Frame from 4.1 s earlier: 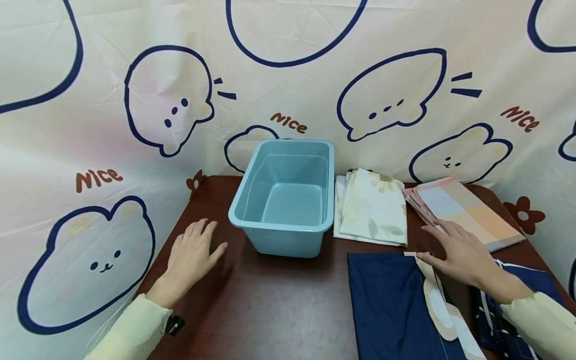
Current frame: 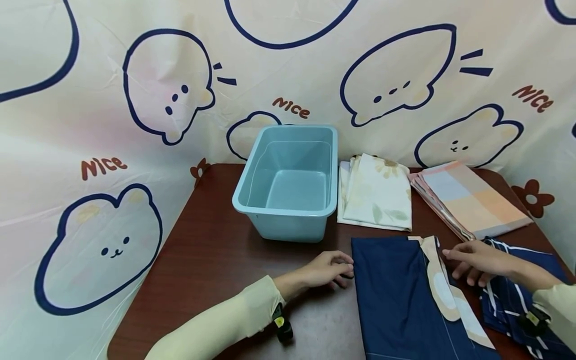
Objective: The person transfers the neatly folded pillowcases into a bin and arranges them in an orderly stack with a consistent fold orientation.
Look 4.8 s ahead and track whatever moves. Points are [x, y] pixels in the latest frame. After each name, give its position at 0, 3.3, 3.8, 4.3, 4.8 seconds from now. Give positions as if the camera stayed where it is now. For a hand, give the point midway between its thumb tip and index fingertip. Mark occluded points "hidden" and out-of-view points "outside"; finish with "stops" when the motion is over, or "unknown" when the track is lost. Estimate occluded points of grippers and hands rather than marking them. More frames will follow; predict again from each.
navy folded pillowcase with cream and white patch: [414, 298] [418, 289] [418, 287] stops
left hand: [348, 265] [372, 275] [372, 275] [371, 275] [370, 268]

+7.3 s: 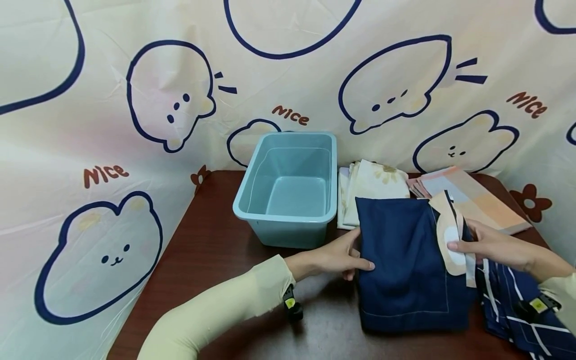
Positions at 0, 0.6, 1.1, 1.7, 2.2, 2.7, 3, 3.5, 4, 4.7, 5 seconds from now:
navy folded pillowcase with cream and white patch: [414, 259] [415, 249] [416, 240] [409, 231] [403, 221] [397, 212] [392, 208] [378, 199] [364, 190] [344, 179] [334, 173]
left hand: [370, 243] [371, 234] [372, 222] [363, 211] [358, 200] [350, 189] [344, 186] [330, 175] [318, 164] [303, 151] [293, 145]
right hand: [441, 233] [442, 219] [445, 214] [440, 191] [431, 184] [427, 185] [424, 184] [411, 175] [395, 166] [375, 155] [364, 150]

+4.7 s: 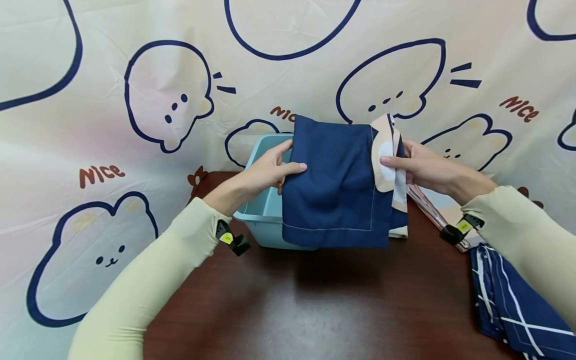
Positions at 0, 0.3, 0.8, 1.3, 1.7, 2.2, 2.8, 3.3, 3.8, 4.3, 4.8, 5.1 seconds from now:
navy folded pillowcase with cream and white patch: [342, 180] [332, 174] [319, 170] [307, 165] [299, 161] [292, 156] [286, 156] [285, 163] [284, 170] [288, 174] stops
left hand: [301, 152] [291, 146] [278, 140] [268, 137] [258, 134] [253, 130] [250, 130] [249, 138] [256, 147] [257, 156] [256, 160] [256, 162]
right hand: [373, 156] [362, 152] [347, 149] [336, 144] [327, 141] [318, 134] [312, 138] [309, 148] [309, 158] [309, 162] stops

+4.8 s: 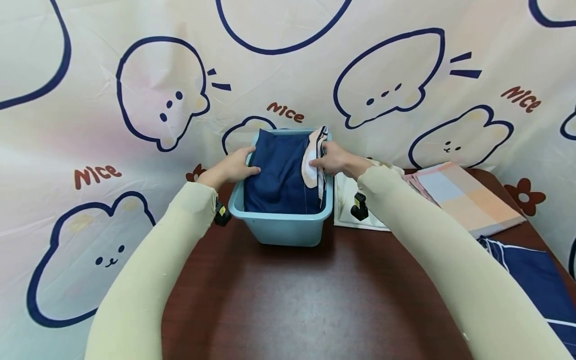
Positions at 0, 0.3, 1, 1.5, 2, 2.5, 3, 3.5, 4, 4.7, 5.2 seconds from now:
navy folded pillowcase with cream and white patch: [286, 172] [286, 172] [287, 175] [291, 189] stops
left hand: [253, 157] [254, 159] [256, 160] [256, 160] [256, 160] [257, 160] [261, 161] [265, 170] [269, 177] [277, 189] [281, 192]
right hand: [306, 160] [308, 162] [308, 161] [304, 154] [302, 157] [308, 155] [316, 160] [324, 165] [335, 173] [356, 188] [364, 193]

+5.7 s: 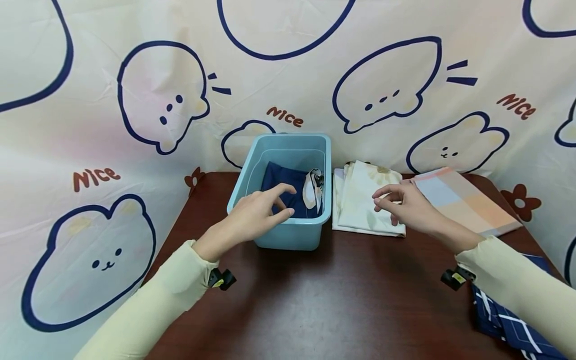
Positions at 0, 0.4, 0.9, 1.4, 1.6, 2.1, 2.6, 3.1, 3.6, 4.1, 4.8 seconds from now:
left hand: [290, 203] [300, 210] [314, 215] [329, 225] [335, 230] [346, 243] [356, 254] [360, 250] [362, 240] [360, 230] [355, 219]
right hand: [367, 200] [368, 203] [380, 201] [390, 202] [391, 202] [393, 204] stops

